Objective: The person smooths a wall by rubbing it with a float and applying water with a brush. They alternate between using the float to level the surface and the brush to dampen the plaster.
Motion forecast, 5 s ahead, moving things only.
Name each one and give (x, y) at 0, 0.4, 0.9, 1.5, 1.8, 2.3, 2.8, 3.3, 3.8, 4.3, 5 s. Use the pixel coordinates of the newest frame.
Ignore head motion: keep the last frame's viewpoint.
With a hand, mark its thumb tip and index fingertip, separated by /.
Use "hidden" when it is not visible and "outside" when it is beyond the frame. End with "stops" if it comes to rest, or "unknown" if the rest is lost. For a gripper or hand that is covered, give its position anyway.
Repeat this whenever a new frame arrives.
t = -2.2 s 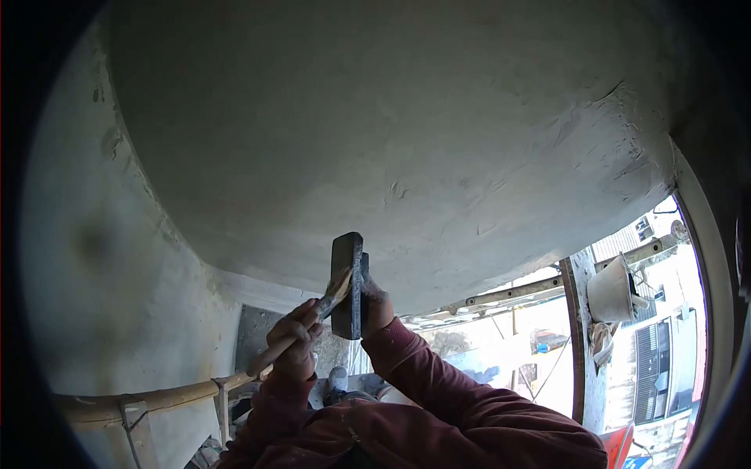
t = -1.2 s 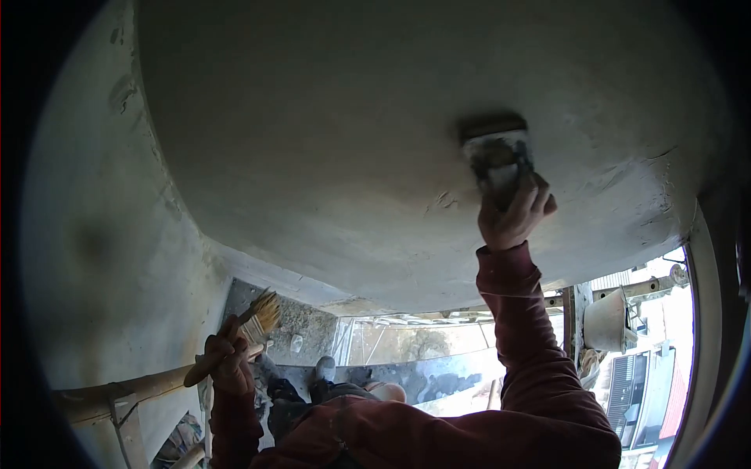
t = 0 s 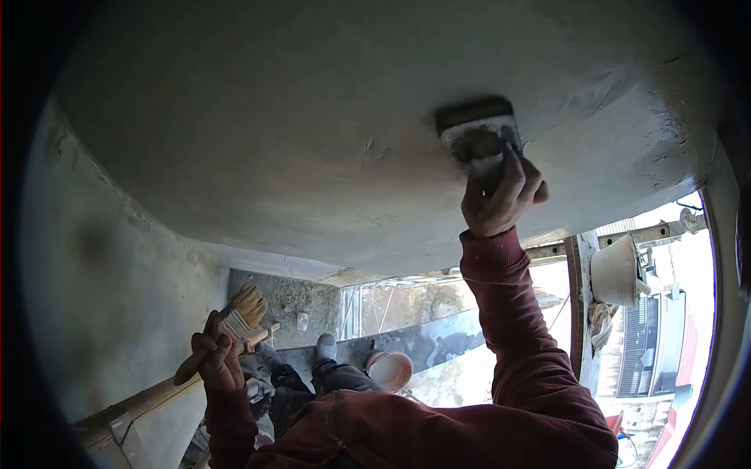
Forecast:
rectangular plastering float: (483, 145) (410, 181) (377, 199) (295, 27) outside outside (371, 105) outside (206, 58) (222, 111) (196, 198)
wooden-handled paintbrush: (229, 328) (235, 323) (226, 325) (233, 346) (170, 334) (166, 320) (152, 328) (159, 324) (163, 345) (171, 343) (181, 343)
left hand: (228, 342)/(211, 344) (236, 338)/(218, 340) (227, 341)/(211, 344) (246, 360)/(232, 365) (181, 343)/(171, 353) (171, 336)/(158, 343) (160, 342)/(145, 348) (163, 341)/(148, 344) (165, 361)/(151, 366) (175, 364)/(157, 366) (185, 359)/(173, 353)
right hand: (474, 169)/(495, 150) (423, 190)/(414, 168) (377, 219)/(391, 201) (322, 76)/(331, 17) (388, 7)/outside outside (388, 131)/(360, 85) (553, 17)/outside (241, 78)/(228, 31) (245, 119)/(218, 94) (223, 219)/(216, 177)

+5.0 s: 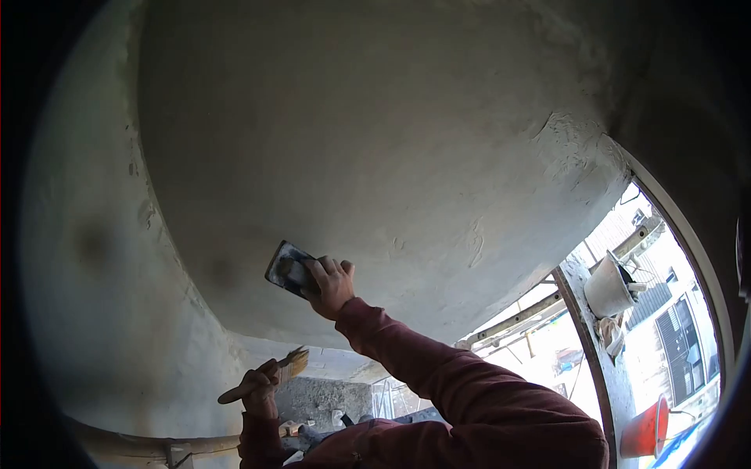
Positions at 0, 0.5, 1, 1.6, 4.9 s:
rectangular plastering float: (297, 272) (306, 369) (324, 390) (346, 387) hidden
wooden-handled paintbrush: (270, 374) (286, 389) (292, 401) hidden hidden
left hand: (271, 386)/(262, 381) (302, 376)/(317, 369) (306, 392)/(322, 382) (333, 388)/(350, 382) unknown
right hand: (314, 286)/(311, 260) (313, 361)/(300, 357) (341, 388)/(321, 371) (363, 389)/(362, 380) unknown

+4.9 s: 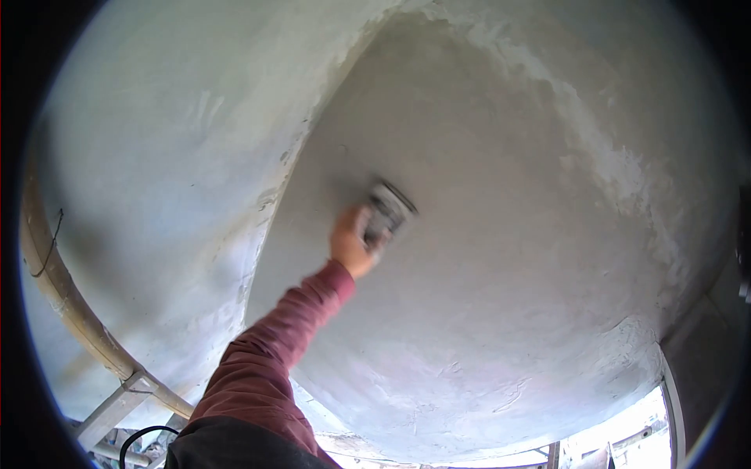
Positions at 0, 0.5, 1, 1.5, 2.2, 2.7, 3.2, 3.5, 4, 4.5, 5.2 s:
rectangular plastering float: hidden hidden (433, 218) (418, 272) (371, 268) (342, 232) (391, 219) (314, 278) (396, 285) (370, 270) (393, 319)
wooden-handled paintbrush: hidden hidden (468, 463) (449, 429) outside outside (436, 462) (440, 466) (431, 453) (449, 467) (452, 461)

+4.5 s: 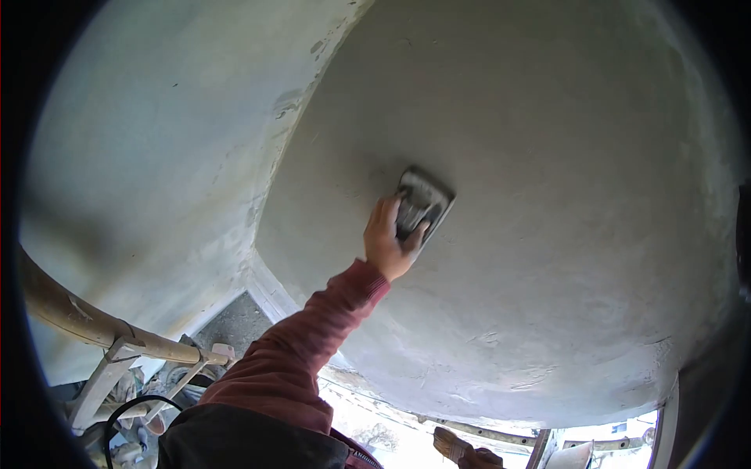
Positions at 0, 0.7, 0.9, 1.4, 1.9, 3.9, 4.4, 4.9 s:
rectangular plastering float: (420, 209) (436, 275) (441, 247) (541, 192) (371, 268) (348, 204) (418, 265) (390, 261)
wooden-handled paintbrush: (460, 451) (469, 450) (463, 457) outside outside (462, 463) (465, 456) (475, 455)
left hand: (422, 225)/(406, 198) (428, 288)/(446, 276) (433, 265)/(456, 266) (523, 206)/(546, 178) (375, 270)/(358, 255) (353, 203)/(331, 197) (410, 265)/(387, 249) (400, 263)/(377, 248)
right hand: (464, 452)/(463, 451) (485, 452)/(467, 449) (463, 454)/(458, 459) outside/(462, 466) outside/(455, 468) (467, 463)/outside (475, 459)/(479, 465) (477, 455)/(477, 462)

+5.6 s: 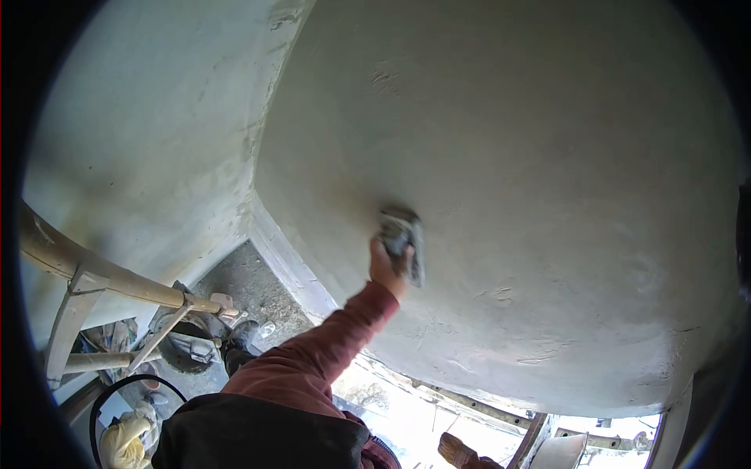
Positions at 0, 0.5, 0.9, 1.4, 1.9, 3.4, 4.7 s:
rectangular plastering float: (401, 244) (390, 265) (426, 369) (370, 321) (391, 250) (416, 218) (368, 225)
wooden-handled paintbrush: (466, 456) (476, 443) (493, 426) (499, 420) (485, 449) (485, 437) (480, 442)
left hand: (400, 243)/(382, 231) (395, 259)/(378, 248) (429, 357)/(430, 344) (369, 309)/(370, 307) (395, 248)/(380, 245) (424, 228)/(405, 210) (354, 216)/(348, 215)
right hand: (472, 452)/(465, 459) (480, 448)/(479, 453) (483, 432)/(501, 423) (491, 425)/(502, 417) (477, 447)/(481, 445) (495, 433)/(488, 435) (487, 441)/(475, 448)

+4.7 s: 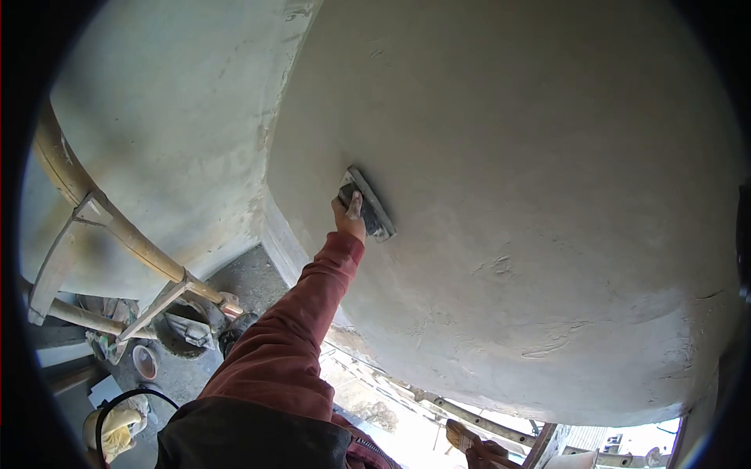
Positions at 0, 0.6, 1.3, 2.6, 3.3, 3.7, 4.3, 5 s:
rectangular plastering float: (367, 204) (424, 239) (401, 331) (427, 212) (463, 237) (465, 274) (460, 252) (385, 252)
wooden-handled paintbrush: (475, 444) (480, 451) (478, 439) (475, 452) (472, 451) (472, 457) (479, 457) (473, 462)
left hand: (354, 193)/(348, 194) (437, 254)/(419, 231) (409, 323)/(409, 311) (432, 225)/(416, 204) (457, 260)/(446, 235) (460, 278)/(447, 256) (462, 273)/(444, 250) (389, 248)/(373, 241)
right hand: (484, 443)/(470, 452) (483, 440)/(470, 453) (460, 442)/(482, 434) (475, 446)/(467, 443) (467, 449)/(462, 451) (466, 461)/(460, 455) (483, 456)/(470, 453) (465, 457)/(464, 460)

